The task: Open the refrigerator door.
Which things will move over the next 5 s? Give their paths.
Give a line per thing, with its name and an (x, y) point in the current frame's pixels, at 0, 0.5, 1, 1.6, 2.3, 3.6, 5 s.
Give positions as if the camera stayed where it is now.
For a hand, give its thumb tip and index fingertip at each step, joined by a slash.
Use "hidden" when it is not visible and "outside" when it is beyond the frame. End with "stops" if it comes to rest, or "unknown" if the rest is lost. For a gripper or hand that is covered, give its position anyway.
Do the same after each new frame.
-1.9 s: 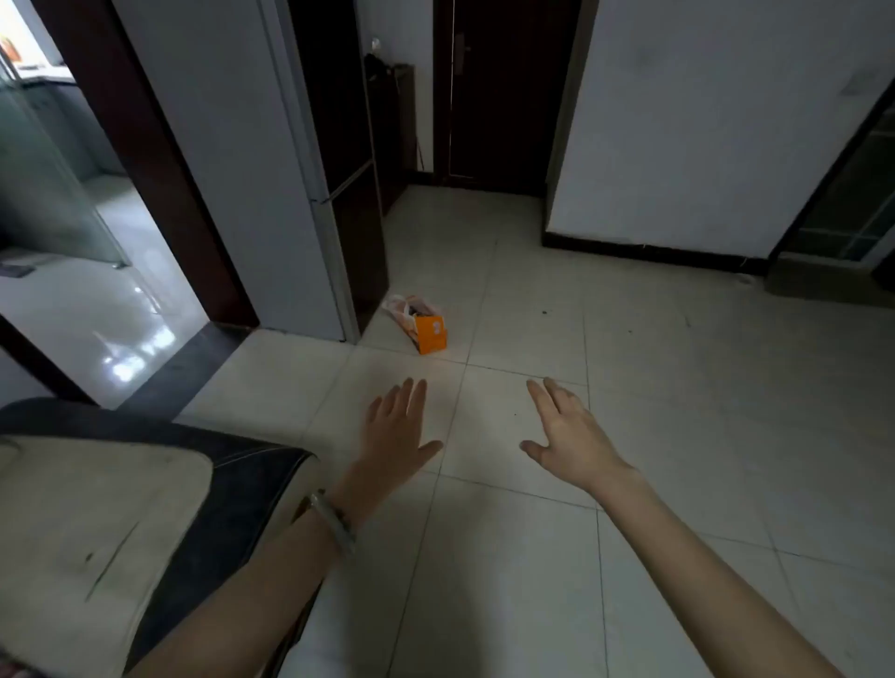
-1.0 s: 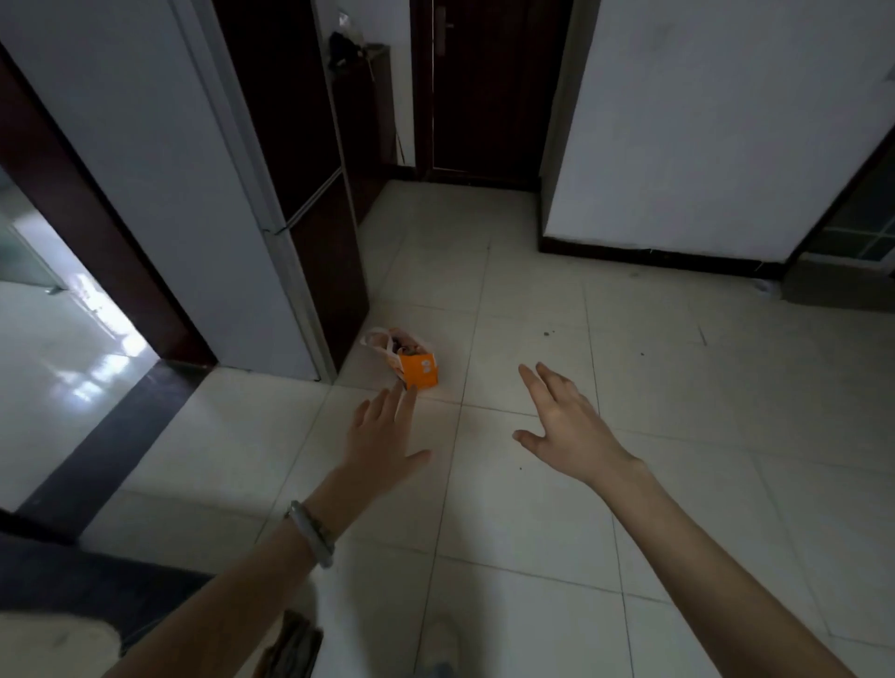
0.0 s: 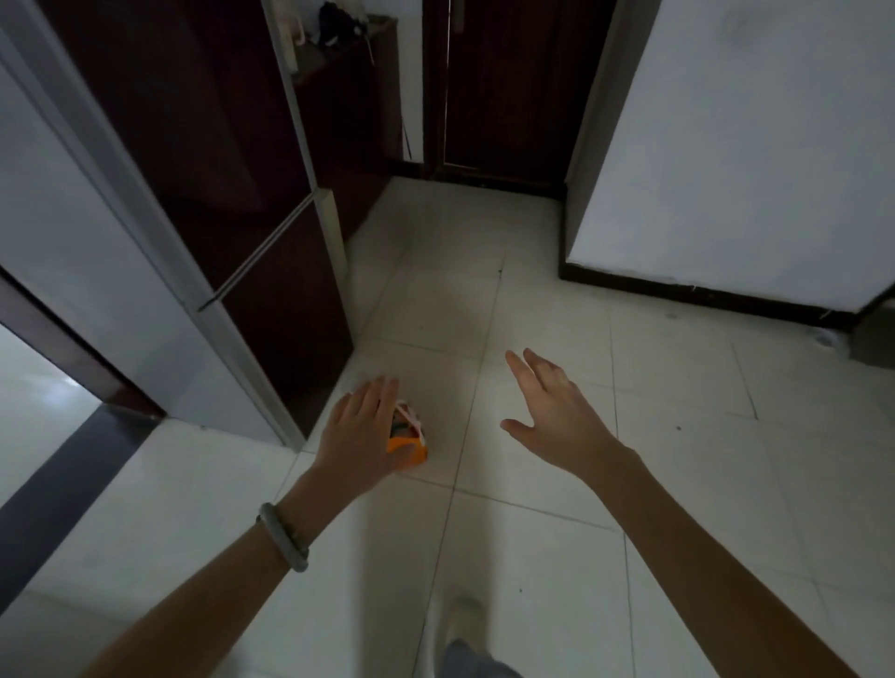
dark red upper refrigerator door: (182, 119) (182, 119) (182, 119) (182, 119) (182, 119) (158, 5) (312, 9)
left hand: (417, 447)/(391, 384) (431, 344)/(410, 297) (413, 246)/(388, 210) (366, 235)/(329, 209) (252, 186)/(184, 152) (99, 75)/(19, 70) (422, 134)/(381, 69)
right hand: (501, 415)/(509, 345) (497, 314)/(501, 263) (455, 221)/(453, 180) (392, 196)/(373, 162) (292, 157)/(247, 110) (181, 63)/outside (438, 109)/(412, 74)

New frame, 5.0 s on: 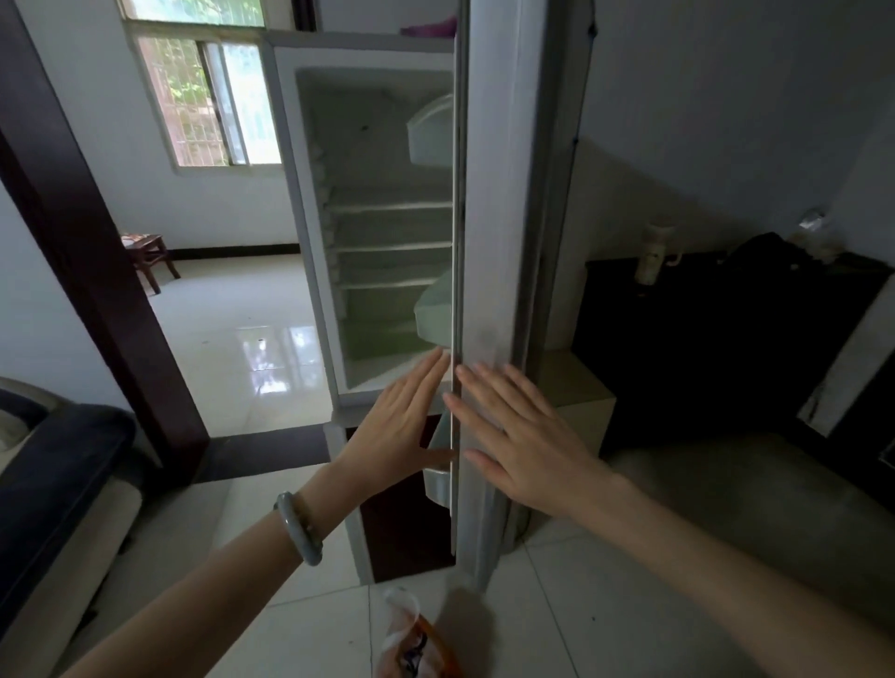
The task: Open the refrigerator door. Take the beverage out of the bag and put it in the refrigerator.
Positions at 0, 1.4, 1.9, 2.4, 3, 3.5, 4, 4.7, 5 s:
dark red upper refrigerator door: (492, 266) (666, 253) (691, 243) (697, 241) (699, 242) (711, 235) (705, 246) stops
left hand: (460, 455)/(445, 358) (716, 374)/(725, 324) (768, 360)/(775, 310) (777, 352)/(789, 301) (780, 350)/(800, 294) (767, 340)/(795, 288) (752, 338)/(782, 288) (663, 389)/(664, 336) (562, 453)/(546, 402)
right hand: (464, 448)/(449, 387) (792, 440)/(786, 373) (822, 402)/(825, 341) (834, 386)/(833, 331) (831, 378)/(829, 323) (828, 363)/(833, 310) (807, 345)/(817, 291) (718, 391)/(714, 338) (617, 455)/(592, 403)

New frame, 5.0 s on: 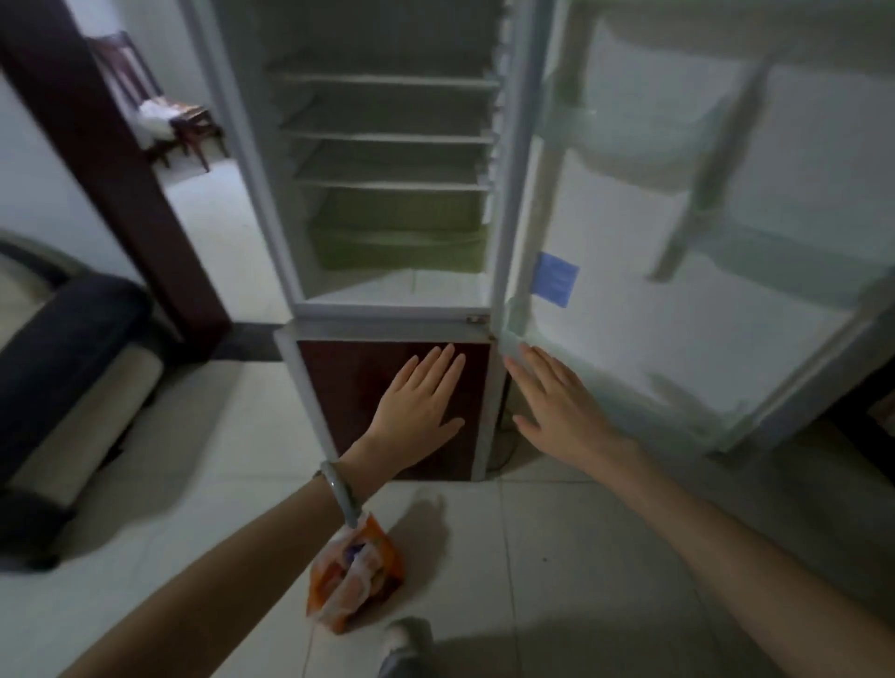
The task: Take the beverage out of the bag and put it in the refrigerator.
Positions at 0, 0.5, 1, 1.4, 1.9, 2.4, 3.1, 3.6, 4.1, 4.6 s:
blue Pepsi can: (355, 554) (355, 554) (355, 554) (355, 554) (355, 554) (360, 543) (273, 593) (278, 598) (256, 545) (244, 413)
green-capped water bottle: hidden hidden (336, 575) (336, 575) (336, 575) (336, 575) (336, 575) (346, 582) (311, 517) (316, 379)
left hand: (459, 423)/(456, 359) (300, 490)/(275, 434) (276, 516)/(259, 473) (293, 545)/(278, 514) (354, 556)/(355, 535) (361, 550)/(351, 529) (280, 614)/(253, 589) (283, 617)/(260, 596) (260, 567)/(236, 540) (244, 440)/(224, 398)
right hand: (522, 439)/(514, 370) (350, 467)/(326, 425) (334, 478)/(317, 452) (339, 507)/(320, 494) (363, 525)/(351, 515) (362, 521)/(352, 511) (331, 558)/(326, 557) (343, 601)/(333, 589) (311, 525)/(305, 495) (331, 367)/(352, 361)

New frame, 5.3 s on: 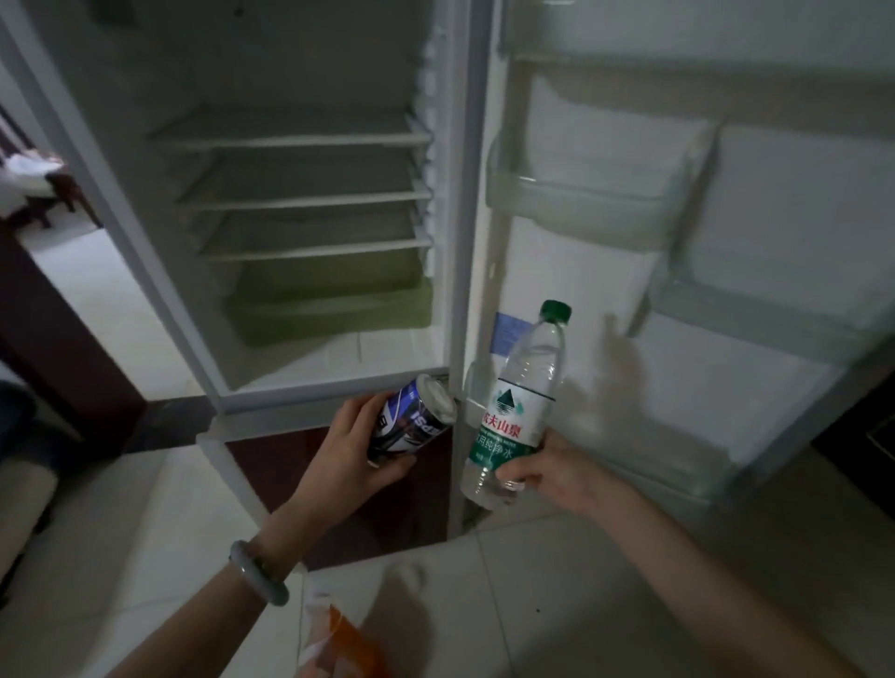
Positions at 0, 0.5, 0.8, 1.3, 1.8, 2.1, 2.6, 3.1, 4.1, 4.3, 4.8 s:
blue Pepsi can: (411, 417) (453, 384) (444, 362) (464, 350) (532, 317) (652, 256) (806, 215) (762, 239) (728, 248) (734, 250) (716, 258)
green-capped water bottle: (516, 408) (536, 345) (497, 359) (500, 360) (506, 368) stops
left hand: (412, 458)/(390, 392) (449, 423)/(431, 363) (445, 395)/(426, 345) (461, 385)/(452, 336) (534, 354)/(518, 300) (648, 306)/(640, 241) (793, 264)/(788, 218) (756, 288)/(736, 193) (735, 285)/(722, 197) (750, 283)/(721, 195) (513, 457)/(509, 396)
right hand: (500, 482)/(487, 448) (507, 387)/(518, 360) (478, 389)/(493, 365) (482, 394)/(490, 375) (565, 377)/(567, 339) (641, 405)/(639, 340) (752, 416)/(746, 347) (736, 412)/(724, 364) (727, 439)/(717, 371) (723, 444)/(713, 370) (572, 490)/(549, 428)

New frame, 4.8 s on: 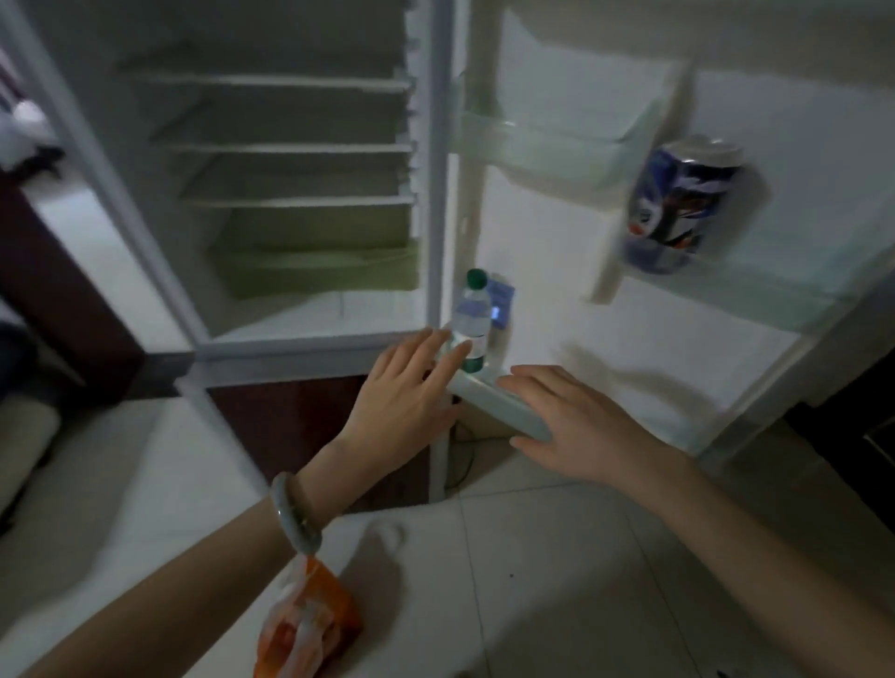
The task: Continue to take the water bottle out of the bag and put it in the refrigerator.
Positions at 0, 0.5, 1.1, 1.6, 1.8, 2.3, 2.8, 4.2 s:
orange bag with white handles: (305, 625) (305, 625) (305, 625) (305, 625) (294, 643) (299, 637) stops
left hand: (458, 405)/(460, 344) (200, 615)/(178, 556) (214, 645)/(198, 617) (259, 643)/(244, 630) (268, 637)/(252, 637) (243, 650)/(240, 660) (261, 651)/(255, 636) (301, 669)/(293, 632)
right hand: (513, 440)/(498, 379) (292, 552)/(267, 507) (284, 577)/(255, 569) (281, 607)/(266, 608) (282, 626)/(266, 626) (308, 635)/(301, 621) (315, 644)/(305, 634) (321, 637)/(311, 626)

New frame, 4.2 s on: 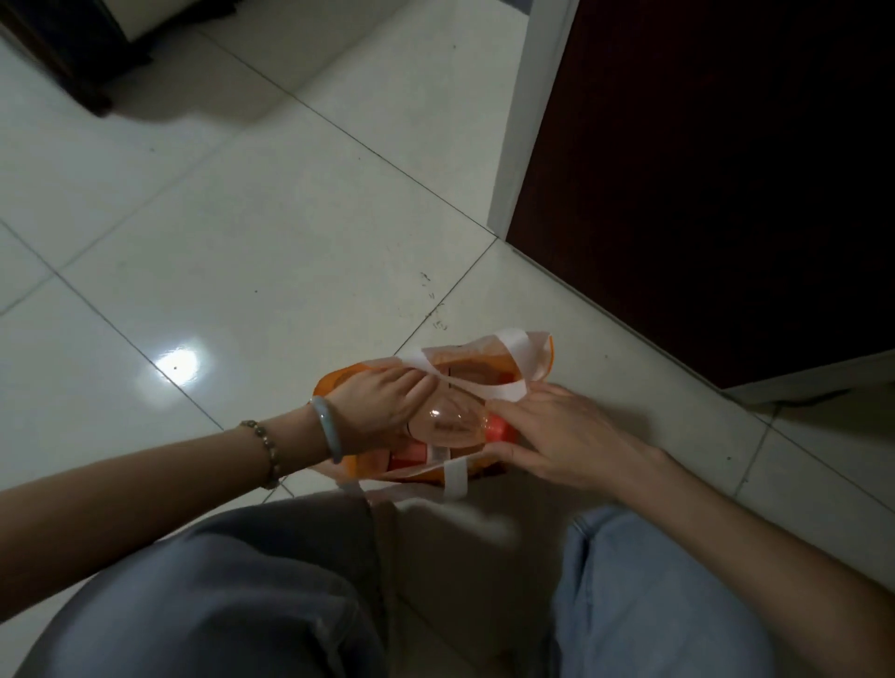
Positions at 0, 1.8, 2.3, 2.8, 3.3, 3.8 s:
red-capped water bottle: (427, 417) (276, 303) (315, 188) hidden hidden hidden
red-capped water bottle: (417, 454) (403, 448) (443, 299) hidden hidden hidden
left hand: (406, 444)/(429, 382) (308, 343)/(249, 282) (347, 246)/(286, 168) unknown
right hand: (477, 447)/(467, 406) (384, 475)/(381, 440) (427, 348)/(430, 226) unknown

